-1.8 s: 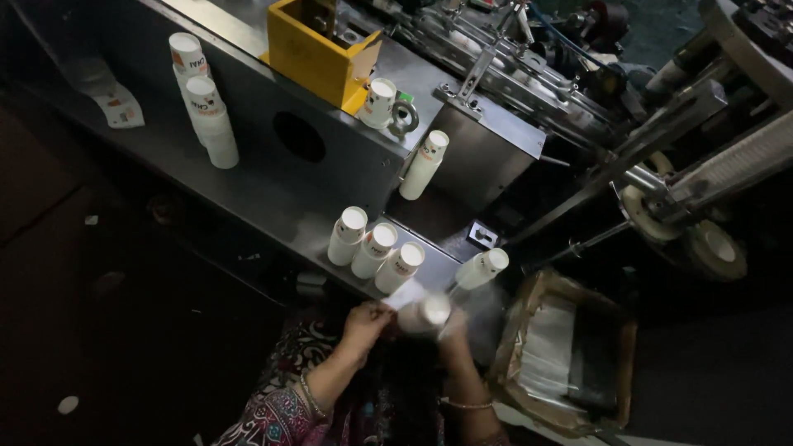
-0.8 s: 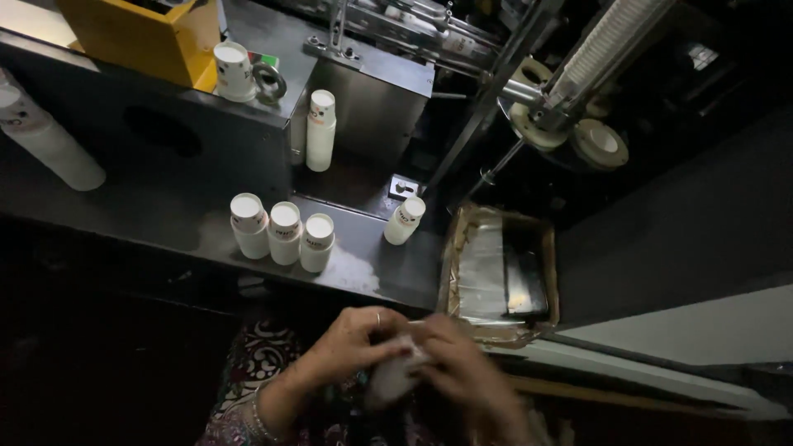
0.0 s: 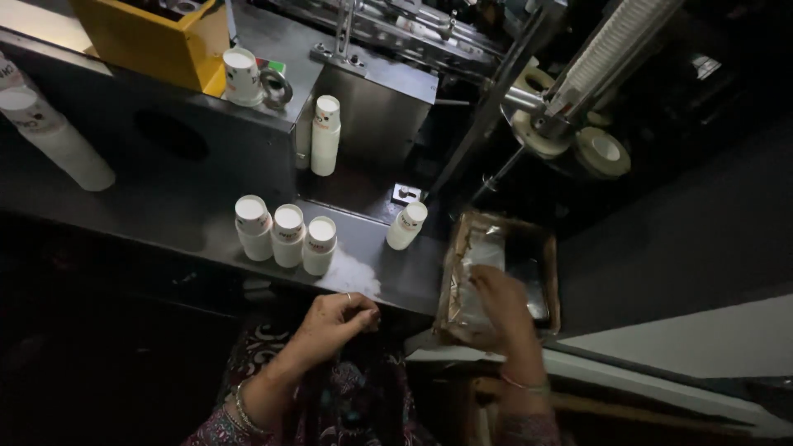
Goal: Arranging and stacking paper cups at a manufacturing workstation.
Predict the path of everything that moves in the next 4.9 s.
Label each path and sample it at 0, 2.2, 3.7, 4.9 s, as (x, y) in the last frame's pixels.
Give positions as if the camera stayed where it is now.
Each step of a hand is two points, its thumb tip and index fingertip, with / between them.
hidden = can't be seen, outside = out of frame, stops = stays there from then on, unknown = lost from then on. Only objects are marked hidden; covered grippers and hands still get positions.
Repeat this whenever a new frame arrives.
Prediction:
short paper cup stack: (320, 245) (351, 280) hidden hidden
short paper cup stack: (326, 135) (326, 135) (326, 135) (351, 265)
left hand: (371, 314)/(376, 312) (309, 297)/(314, 295) (260, 253)/(256, 240) (358, 294)/(346, 266)
right hand: (475, 284)/(473, 274) (366, 260)/(355, 261) (477, 280)/(469, 273) (371, 272)/(365, 236)

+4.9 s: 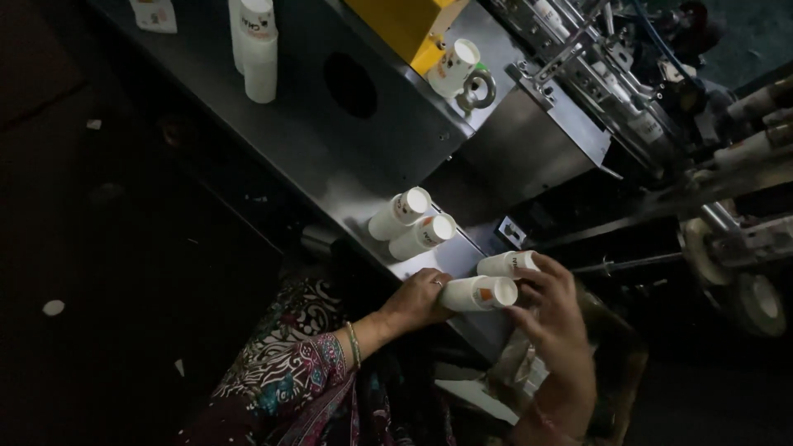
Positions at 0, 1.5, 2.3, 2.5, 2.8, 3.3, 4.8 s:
short paper cup stack: (478, 294) (468, 230) stops
short paper cup stack: (508, 265) (508, 265) (444, 272) (442, 253) stops
tall paper cup stack: (259, 52) (259, 52) (259, 52) (259, 52) (259, 52) (302, 65) (472, 264)
left hand: (455, 314)/(455, 282) (449, 292)/(433, 292) (444, 255)/(451, 247) (452, 242)/(453, 235) (305, 82)/(302, 83) (310, 110)/(298, 97) (433, 274)/(425, 279)
right hand: (499, 312)/(510, 276) (538, 264)/(566, 251) (438, 289)/(452, 263) (443, 295)/(454, 277) (455, 298)/(457, 290) (451, 298)/(453, 290) (452, 277)/(461, 250)

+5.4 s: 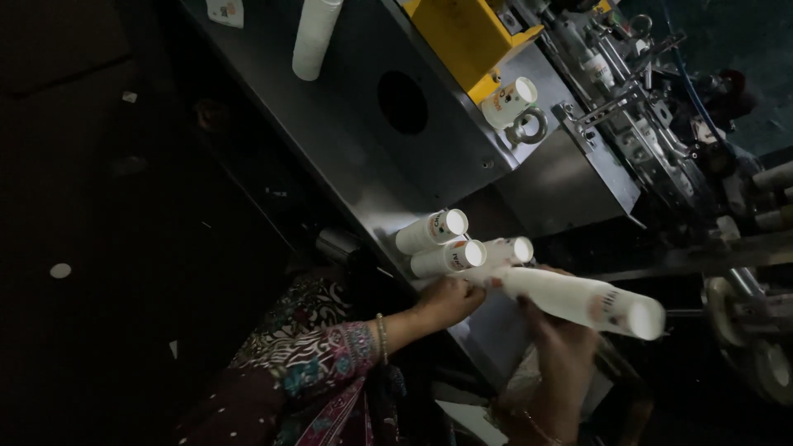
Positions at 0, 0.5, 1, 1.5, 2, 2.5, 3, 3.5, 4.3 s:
tall paper cup stack: (576, 301) (469, 298) (466, 291) (472, 293) (463, 288) (465, 287) (466, 283) (475, 287) (481, 290)
left hand: (483, 291)/(470, 304) (427, 297)/(434, 285) (433, 296)/(428, 292) (447, 299)/(439, 302) (466, 318)/(477, 312) (448, 289)/(457, 286) (427, 281)/(430, 279) (440, 303)/(440, 300) (464, 303)/(455, 307)
right hand: (526, 299)/(548, 277) (446, 318)/(451, 302) (459, 319)/(462, 300) (467, 303)/(487, 280) (509, 327)/(521, 308) (585, 212)/(606, 201) (574, 154)/(612, 129) (471, 301)/(486, 274) (479, 301)/(502, 275)

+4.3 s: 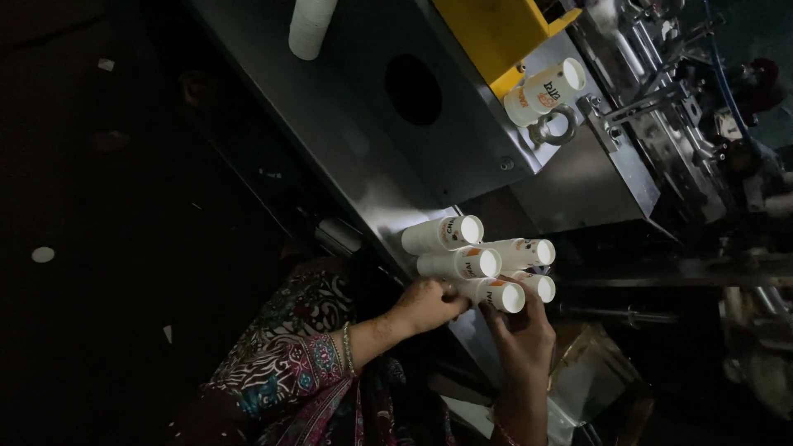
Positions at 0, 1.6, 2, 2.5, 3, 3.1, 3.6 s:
tall paper cup stack: (489, 295) (498, 260) stops
tall paper cup stack: (311, 26) (445, 156) (501, 333) (512, 329) (497, 292) (499, 297) (541, 304)
left hand: (470, 304)/(459, 306) (399, 188)/(386, 163) (433, 325)/(447, 299) (446, 332)/(451, 319) (454, 298)/(443, 297) (460, 302)/(449, 302) (462, 296)/(447, 301)

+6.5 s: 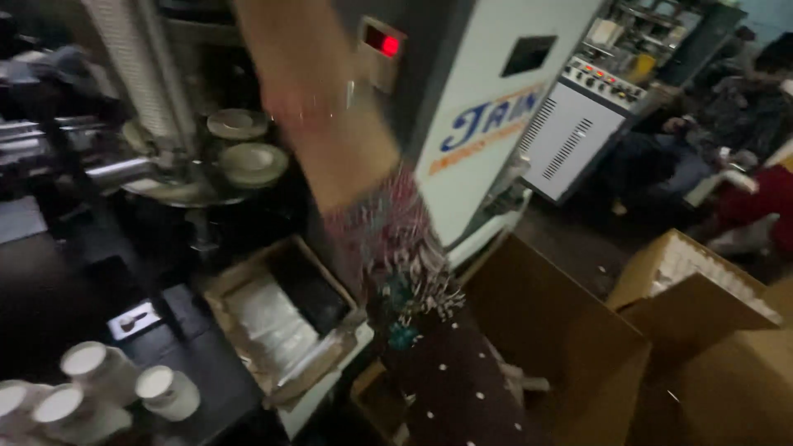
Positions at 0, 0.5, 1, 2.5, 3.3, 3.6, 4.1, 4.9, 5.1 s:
very long paper cup stack: (130, 62) (157, 438) outside (107, 423) (129, 406) (90, 425) (171, 434) (159, 428) (141, 397)
right hand: (110, 76)/(132, 17) outside/(225, 410) (272, 414)/(238, 396) outside outside outside outside outside/(131, 435) (129, 442)/(130, 385)

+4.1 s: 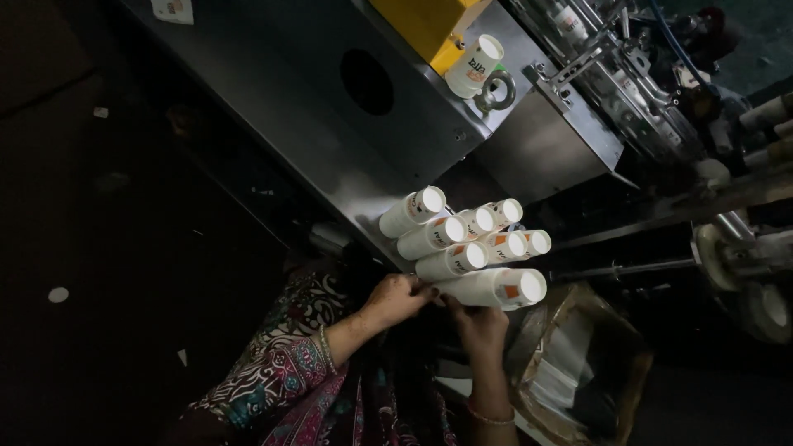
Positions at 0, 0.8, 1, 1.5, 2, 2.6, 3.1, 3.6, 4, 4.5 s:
very long paper cup stack: (489, 289) (512, 288) (581, 292) (563, 305) (515, 298) (492, 273) (510, 272) (526, 311) (506, 319) (471, 262)
short paper cup stack: (450, 260) (450, 260) (450, 260) (460, 257) (475, 246) (501, 237) stops
left hand: (434, 291)/(426, 290) (465, 294)/(456, 304) (463, 295)/(455, 296) (444, 281)/(433, 277) (441, 271)/(440, 273) (448, 277)/(435, 282) (450, 273)/(444, 289) (464, 309)/(452, 298) (474, 333)/(474, 308) (427, 279)/(419, 271)
right hand: (448, 298)/(466, 288) (494, 296)/(520, 279) (547, 295)/(580, 277) (528, 314)/(561, 289) (490, 312)/(514, 280) (473, 288)/(492, 253) (489, 293)/(509, 263) (515, 323)/(532, 311) (506, 349)/(516, 310) (471, 275)/(495, 247)

